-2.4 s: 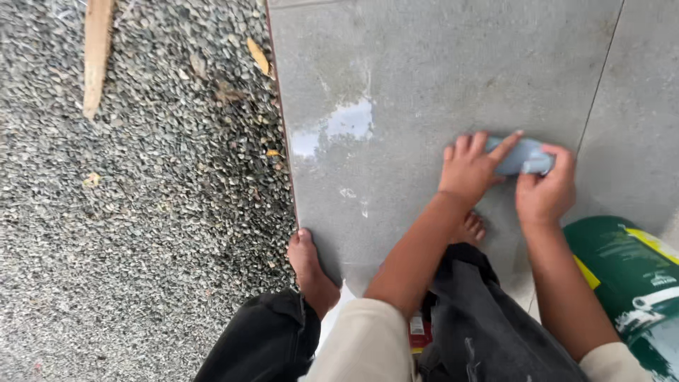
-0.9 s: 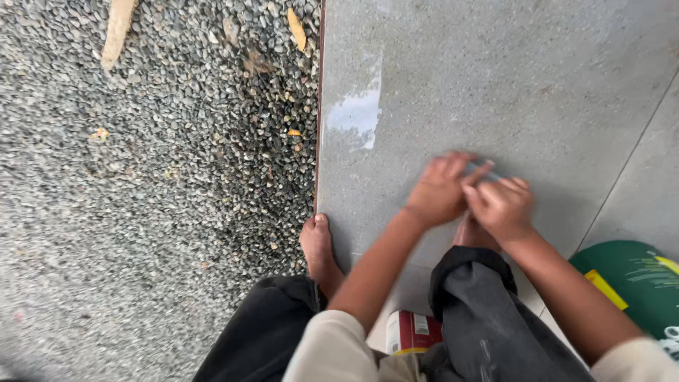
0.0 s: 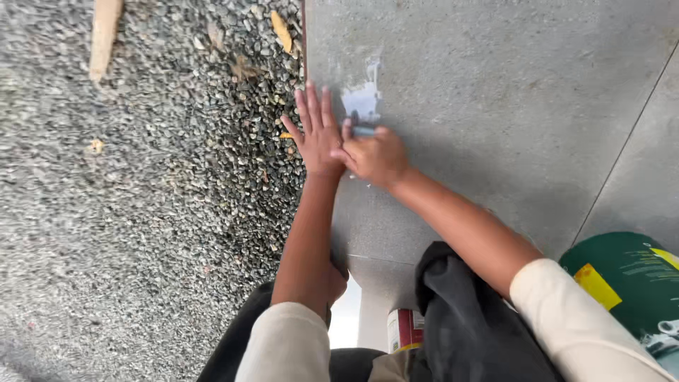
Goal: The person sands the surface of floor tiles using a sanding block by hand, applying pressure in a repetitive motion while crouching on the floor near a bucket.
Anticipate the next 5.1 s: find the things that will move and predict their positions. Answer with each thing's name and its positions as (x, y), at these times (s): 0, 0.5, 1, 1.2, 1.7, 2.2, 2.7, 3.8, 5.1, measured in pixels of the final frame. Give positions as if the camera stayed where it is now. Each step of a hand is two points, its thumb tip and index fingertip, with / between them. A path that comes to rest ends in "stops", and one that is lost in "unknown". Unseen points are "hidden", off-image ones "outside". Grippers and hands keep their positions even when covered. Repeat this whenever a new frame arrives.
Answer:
light blue sanding block: (359, 133) (428, 168) (465, 193) (468, 189) (475, 179) (416, 173) (355, 186) (402, 197) (537, 167)
left hand: (354, 127)/(337, 95) (424, 166)/(410, 130) (448, 184)/(428, 150) (387, 192)/(379, 154) (450, 210)/(467, 189) (400, 192)/(411, 168) (345, 211)/(345, 182) (382, 227)/(387, 206) (504, 178)/(546, 158)
right hand: (340, 161)/(354, 160) (414, 188)/(425, 192) (443, 216)/(460, 221) (376, 188)/(383, 183) (448, 203)/(467, 208) (399, 199)/(409, 202) (337, 214)/(349, 212) (387, 222)/(397, 223) (532, 175)/(539, 192)

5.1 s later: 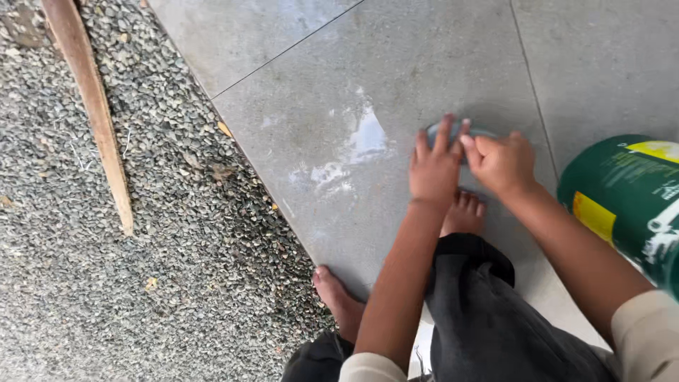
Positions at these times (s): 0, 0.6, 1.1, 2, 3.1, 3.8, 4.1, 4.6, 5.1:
light blue sanding block: (460, 137) (391, 127) (298, 134) (389, 108) (357, 81) (344, 92) (264, 124) (295, 112) (385, 137)
left hand: (442, 158)/(462, 126) (384, 163)/(391, 141) (307, 165)/(304, 138) (383, 141)/(389, 111) (362, 109)/(366, 89) (342, 118)/(349, 110) (284, 150)/(273, 122) (308, 140)/(303, 113) (379, 162)/(384, 136)
right hand: (460, 145)/(474, 157) (391, 150)/(395, 150) (287, 143)/(303, 154) (391, 123)/(394, 128) (377, 99)/(371, 94) (364, 101)/(372, 113) (260, 134)/(275, 139) (309, 115)/(311, 118) (405, 141)/(416, 150)

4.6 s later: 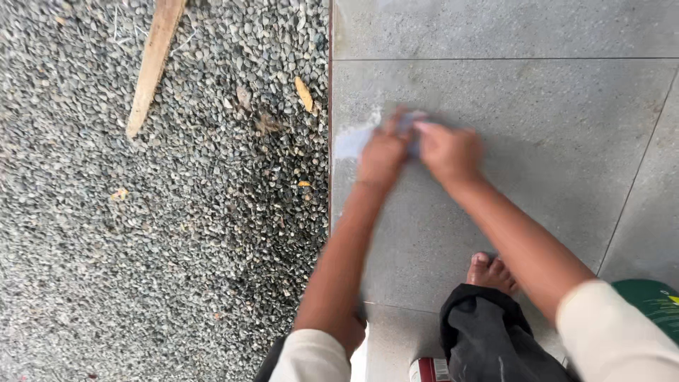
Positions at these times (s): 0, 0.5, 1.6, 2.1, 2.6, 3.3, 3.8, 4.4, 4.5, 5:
light blue sanding block: (415, 129) (485, 197) (382, 149) (363, 148) (449, 206) (438, 187) (436, 196) (381, 155) (410, 187) (377, 132)
left hand: (407, 160)/(421, 134) (472, 217)/(493, 198) (382, 182)/(392, 154) (367, 180)/(375, 150) (429, 223)/(448, 199) (421, 197)/(439, 175) (419, 205)/(433, 178) (379, 180)/(383, 139) (401, 217)/(407, 176) (375, 160)/(382, 119)
right hand: (428, 140)/(429, 144) (499, 209)/(503, 222) (395, 167)/(408, 175) (373, 161)/(388, 170) (449, 220)/(461, 236) (445, 191)/(459, 211) (440, 197)/(457, 215) (385, 156)/(407, 168) (408, 200)/(430, 213) (383, 142)/(405, 151)

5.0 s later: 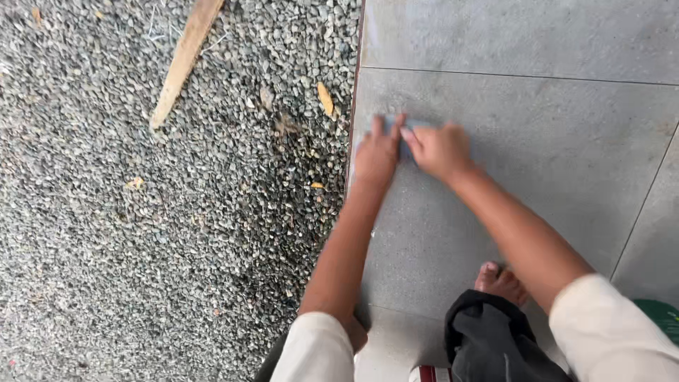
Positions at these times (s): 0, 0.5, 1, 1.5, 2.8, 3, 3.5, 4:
light blue sanding block: (402, 136) (465, 183) (499, 206) (374, 168) (378, 232) (382, 243) (416, 265) (423, 273)
left hand: (397, 163)/(408, 124) (447, 199)/(467, 175) (483, 214)/(501, 197) (375, 192)/(380, 154) (381, 264)/(372, 229) (380, 270)/(362, 235) (429, 305)/(392, 279) (431, 317)/(412, 284)
right hand: (407, 146)/(428, 156) (473, 192)/(479, 212) (506, 220)/(512, 233) (382, 174)/(388, 177) (375, 252)/(381, 252) (381, 262)/(388, 249) outside outside

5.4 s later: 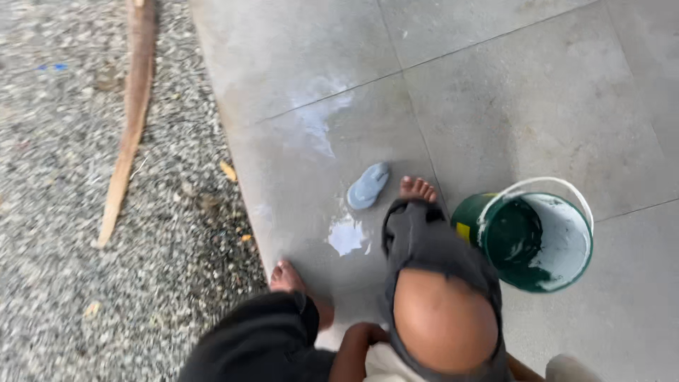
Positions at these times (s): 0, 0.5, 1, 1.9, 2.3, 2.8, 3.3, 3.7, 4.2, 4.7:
light blue sanding block: (368, 186) (368, 186) (368, 186) (368, 186) (378, 190) (485, 180) (504, 183) (495, 177) (483, 169) (489, 180)
green bucket with white handle: (524, 239) (524, 239) (524, 239) (605, 298) (628, 317) (601, 333) stops
left hand: (401, 359)/(390, 361) (281, 268)/(280, 278) (331, 277)/(324, 273) (356, 249)/(346, 239) (378, 221)/(354, 190) (471, 212)/(473, 171) (484, 183)/(487, 182) (522, 259)/(532, 258) (453, 185)/(466, 171) (462, 189)/(465, 181)
right hand: (413, 184)/(426, 191) (404, 195)/(421, 199) (539, 259)/(560, 247) outside outside (545, 248)/(555, 239) (488, 180)/(495, 161) (514, 270)/(530, 245) (480, 183)/(482, 157) (464, 180)/(481, 160)

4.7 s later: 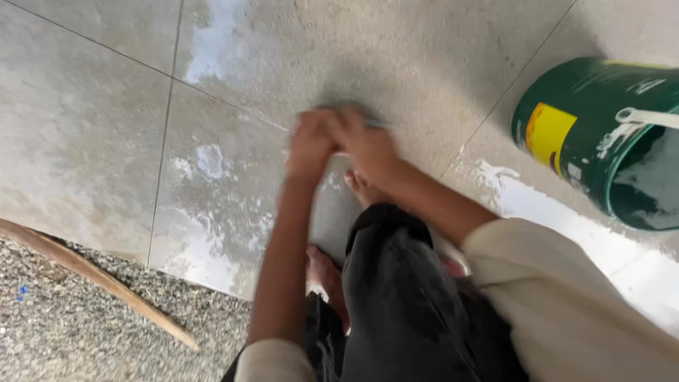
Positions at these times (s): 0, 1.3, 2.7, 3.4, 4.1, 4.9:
light blue sanding block: (359, 122) (406, 191) (323, 185) (199, 89) (171, 100) (162, 250)
left hand: (345, 149)/(340, 135) (409, 200)/(408, 189) (324, 191)/(324, 183) (219, 103)/(179, 80) (187, 115)/(157, 95) (182, 252)/(152, 242)
right hand: (332, 156)/(323, 125) (410, 205)/(409, 179) (334, 198)/(314, 171) (226, 105)/(195, 73) (197, 113)/(167, 93) (235, 210)/(222, 194)

